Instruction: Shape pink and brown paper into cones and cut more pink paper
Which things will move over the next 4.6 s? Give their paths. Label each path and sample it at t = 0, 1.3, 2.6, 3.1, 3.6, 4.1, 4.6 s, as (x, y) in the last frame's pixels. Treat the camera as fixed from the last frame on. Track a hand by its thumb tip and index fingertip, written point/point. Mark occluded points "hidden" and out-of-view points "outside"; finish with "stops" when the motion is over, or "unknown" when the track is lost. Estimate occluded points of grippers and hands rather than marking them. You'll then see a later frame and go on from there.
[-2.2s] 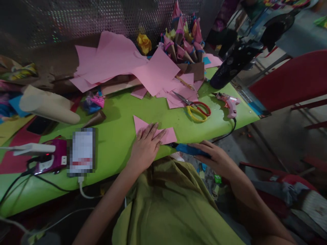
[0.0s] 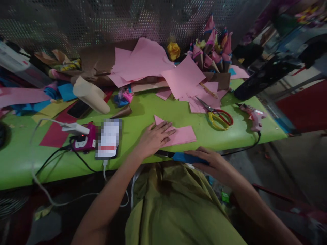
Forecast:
pink square paper sheet: (162, 127) (165, 105) (158, 109) (158, 112) (156, 113) stops
blue utility knife: (186, 158) (201, 69) (197, 88) stops
red and yellow scissors: (216, 115) (216, 115) (210, 113) (191, 92) (170, 104) (168, 104) (169, 107)
pink paper strip: (185, 135) (186, 81) (177, 90) stops
left hand: (168, 140)/(176, 132) (164, 100)/(161, 104) (153, 92)/(151, 96) (154, 92)/(151, 96) (153, 93)/(151, 94) stops
right hand: (194, 162)/(184, 153) (193, 65)/(190, 69) (215, 121)/(210, 110) (187, 98)/(182, 86) (171, 109)/(164, 104) (171, 111)/(163, 107) (171, 110)/(167, 111)

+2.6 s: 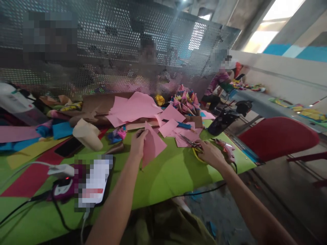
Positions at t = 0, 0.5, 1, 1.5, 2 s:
red and yellow scissors: (195, 147) (177, 136) (162, 144) (160, 145) (160, 147)
right hand: (201, 154)/(195, 144) (175, 136)/(171, 127) (164, 145)/(157, 140) (164, 147)/(157, 143) (164, 146)/(160, 147)

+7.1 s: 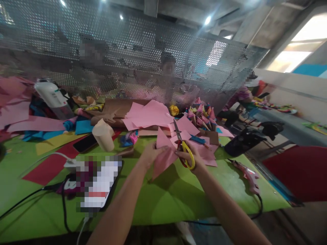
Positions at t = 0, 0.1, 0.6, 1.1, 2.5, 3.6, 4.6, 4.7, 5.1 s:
pink square paper sheet: (164, 154) (163, 152) (156, 147) (156, 147) (157, 147) (161, 150) (143, 134) (134, 133) (136, 134)
red and yellow scissors: (184, 148) (183, 147) (180, 154) (180, 156) (179, 157) (183, 149) (183, 147) (187, 142) (200, 148)
left hand: (170, 146)/(166, 145) (170, 146)/(165, 146) (160, 140)/(157, 140) (160, 141)/(157, 140) (161, 141)/(158, 140) (167, 145)/(163, 143) (145, 129)/(140, 129) (137, 128)/(132, 129) (140, 131)/(136, 132)
right hand: (174, 152)/(176, 144) (175, 149)/(176, 144) (178, 156)/(172, 155) (177, 158)/(172, 157) (170, 157)/(170, 156) (173, 151)/(175, 145) (176, 153)/(177, 143) (184, 147)/(184, 139) (201, 147)/(197, 142)

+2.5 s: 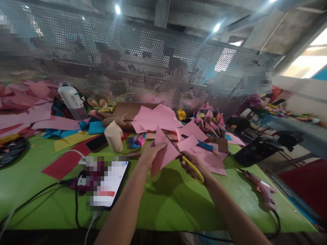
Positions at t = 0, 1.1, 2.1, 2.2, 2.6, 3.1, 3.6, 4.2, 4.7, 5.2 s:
pink square paper sheet: (165, 150) (168, 153) (151, 137) (142, 135) (144, 137) (157, 141) (149, 135) (152, 162) (180, 182) (192, 187)
red and yellow scissors: (186, 162) (190, 154) (191, 152) (195, 147) (208, 154) (212, 158) stops
left hand: (168, 145)/(166, 144) (175, 149)/(171, 147) (154, 132)/(148, 132) (146, 131)/(141, 131) (148, 133)/(145, 134) (158, 134)/(155, 134) (146, 128)/(142, 128) (147, 153)/(145, 153) (179, 175)/(173, 168) (173, 187)/(179, 169)
right hand: (177, 161)/(177, 160) (180, 156)/(182, 149) (184, 157)/(184, 148) (192, 152)/(192, 144) (209, 153)/(205, 147) (201, 151)/(195, 145) (154, 202)/(150, 181) (199, 239)/(191, 205) (206, 198)/(195, 184) (190, 187)/(191, 185)

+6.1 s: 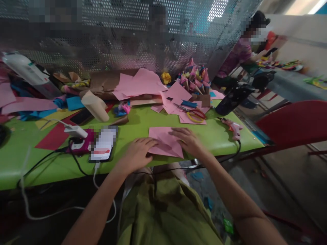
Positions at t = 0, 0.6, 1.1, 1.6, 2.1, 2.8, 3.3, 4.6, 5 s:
left hand: (149, 156)/(159, 144) (148, 157)/(159, 148) (152, 145)/(153, 147) (153, 145)/(153, 137) (149, 145)/(152, 140) (152, 143)/(152, 141) (152, 143)/(152, 140) (160, 157)/(163, 147) (159, 156)/(165, 144)
right hand: (178, 140)/(169, 135) (178, 152)/(169, 146) (178, 141)/(181, 148) (179, 144)/(173, 136) (181, 144)/(173, 139) (182, 145)/(175, 143) (181, 148)/(172, 142) (170, 155)/(161, 145) (188, 155)/(182, 145)

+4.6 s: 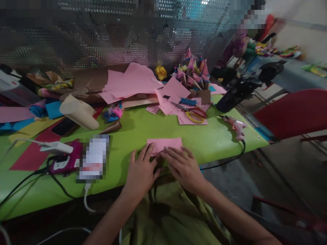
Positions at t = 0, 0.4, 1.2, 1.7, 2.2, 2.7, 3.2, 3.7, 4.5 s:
pink square paper sheet: (164, 147) (165, 147) (166, 147) (169, 151) (169, 147) (170, 146) (162, 159) (161, 162) (158, 154)
left hand: (159, 166)/(162, 153) (159, 165)/(164, 151) (166, 172)/(168, 155) (155, 166)/(157, 153) (159, 152)/(158, 132) (158, 150)/(170, 138) (144, 162)/(156, 155) (150, 181)/(157, 164) (144, 159)/(140, 150)
right hand: (171, 163)/(160, 153) (190, 162)/(183, 150) (178, 164)/(172, 150) (181, 166)/(176, 152) (179, 156)/(177, 144) (181, 152)/(175, 143) (181, 158)/(170, 155) (178, 160)/(172, 161) (173, 151)/(172, 146)

